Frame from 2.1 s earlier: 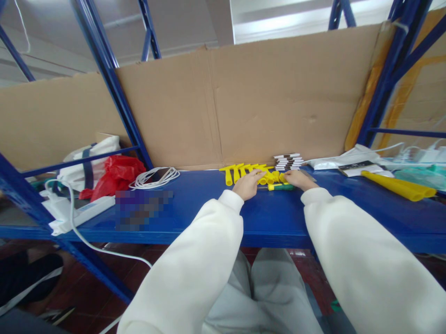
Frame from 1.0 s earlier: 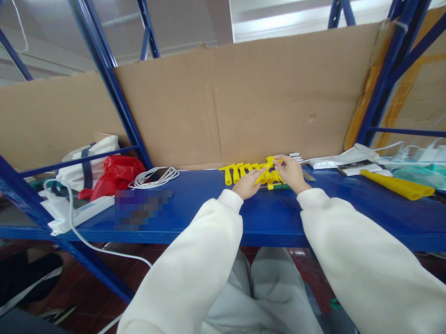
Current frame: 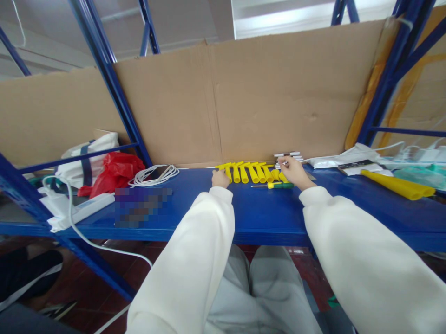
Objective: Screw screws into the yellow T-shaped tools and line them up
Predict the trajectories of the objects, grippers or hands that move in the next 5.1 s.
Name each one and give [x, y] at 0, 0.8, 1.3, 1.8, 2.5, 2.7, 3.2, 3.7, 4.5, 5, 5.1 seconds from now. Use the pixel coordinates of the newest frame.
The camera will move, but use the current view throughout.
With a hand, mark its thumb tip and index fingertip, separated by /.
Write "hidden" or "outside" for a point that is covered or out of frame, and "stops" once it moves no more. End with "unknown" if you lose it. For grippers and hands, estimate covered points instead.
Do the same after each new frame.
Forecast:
yellow T-shaped scraper handle: [389, 183] [389, 183] hidden hidden [265, 145] [256, 154] [255, 165] [247, 173] [237, 180] [241, 183] [242, 184]
black and white cardboard blade sleeve: [358, 168] [358, 168] [358, 168] [308, 153] [249, 135] [249, 143] [249, 154] [244, 161] [279, 153] [283, 149] [283, 148]
left hand: [222, 175]/[225, 171] [228, 178]/[229, 174] [233, 174]/[238, 166] [237, 174]/[244, 168] [251, 161]/[243, 149] [246, 156]/[244, 151] [248, 160]/[246, 159] [229, 153]/[232, 156] [239, 170]/[237, 163] [245, 173]/[240, 164] [246, 173]/[241, 165]

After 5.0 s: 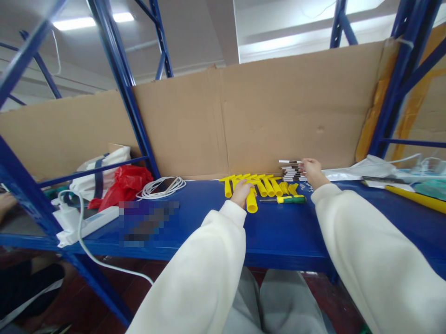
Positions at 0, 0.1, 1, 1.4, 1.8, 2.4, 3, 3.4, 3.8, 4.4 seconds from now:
green and yellow screwdriver: [287, 199] [287, 199] [287, 199] [285, 204] [286, 198] [286, 187] [287, 187] [287, 188] [288, 189] [289, 191]
left hand: [253, 186]/[247, 177] [254, 186]/[249, 177] [257, 185]/[255, 180] [251, 180]/[253, 178] [250, 178]/[255, 180] [254, 181]/[257, 185] stops
right hand: [300, 161]/[303, 159] [299, 162]/[301, 159] [287, 174]/[286, 173] [279, 200]/[284, 200] [287, 197]/[284, 194] [286, 187]/[282, 181] [286, 187]/[282, 181] [286, 189]/[283, 183] [291, 191]/[287, 182] [290, 192]/[286, 185]

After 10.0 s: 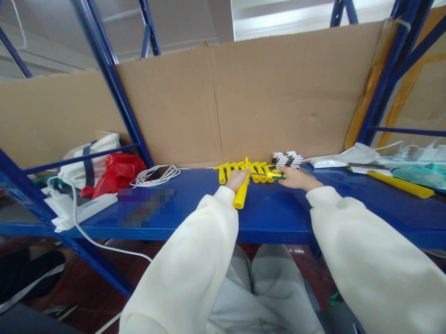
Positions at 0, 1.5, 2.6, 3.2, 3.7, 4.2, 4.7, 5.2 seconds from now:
green and yellow screwdriver: [275, 175] [276, 174] [277, 175] [278, 175] [275, 183] [271, 187] stops
left hand: [249, 169]/[251, 178] [251, 170]/[250, 179] [252, 171]/[251, 180] [252, 170]/[250, 180] [252, 169]/[251, 180] [264, 173]/[259, 185] [264, 175]/[260, 186] [255, 170]/[254, 181]
right hand: [279, 180]/[276, 177] [280, 178]/[276, 176] [281, 180]/[278, 178] [280, 181]/[277, 178] [276, 187]/[271, 185] [263, 179]/[265, 180] [265, 179]/[267, 180] [296, 172]/[294, 174]

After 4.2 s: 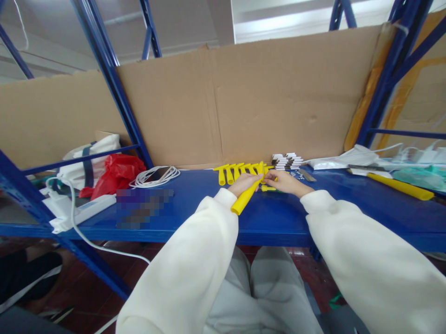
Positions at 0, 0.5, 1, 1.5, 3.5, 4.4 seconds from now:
yellow T-shaped scraper handle: [247, 193] [248, 193] [245, 191] [245, 191] [250, 179] [243, 186]
left hand: [264, 174]/[258, 187] [264, 176]/[260, 188] [255, 171]/[254, 182] [254, 171]/[254, 182] [256, 170]/[254, 159] [248, 176]/[241, 161]
right hand: [263, 180]/[265, 182] [265, 181]/[266, 182] [296, 174]/[293, 176] [302, 178]/[299, 179] [295, 178]/[287, 180] [276, 189]/[274, 186]

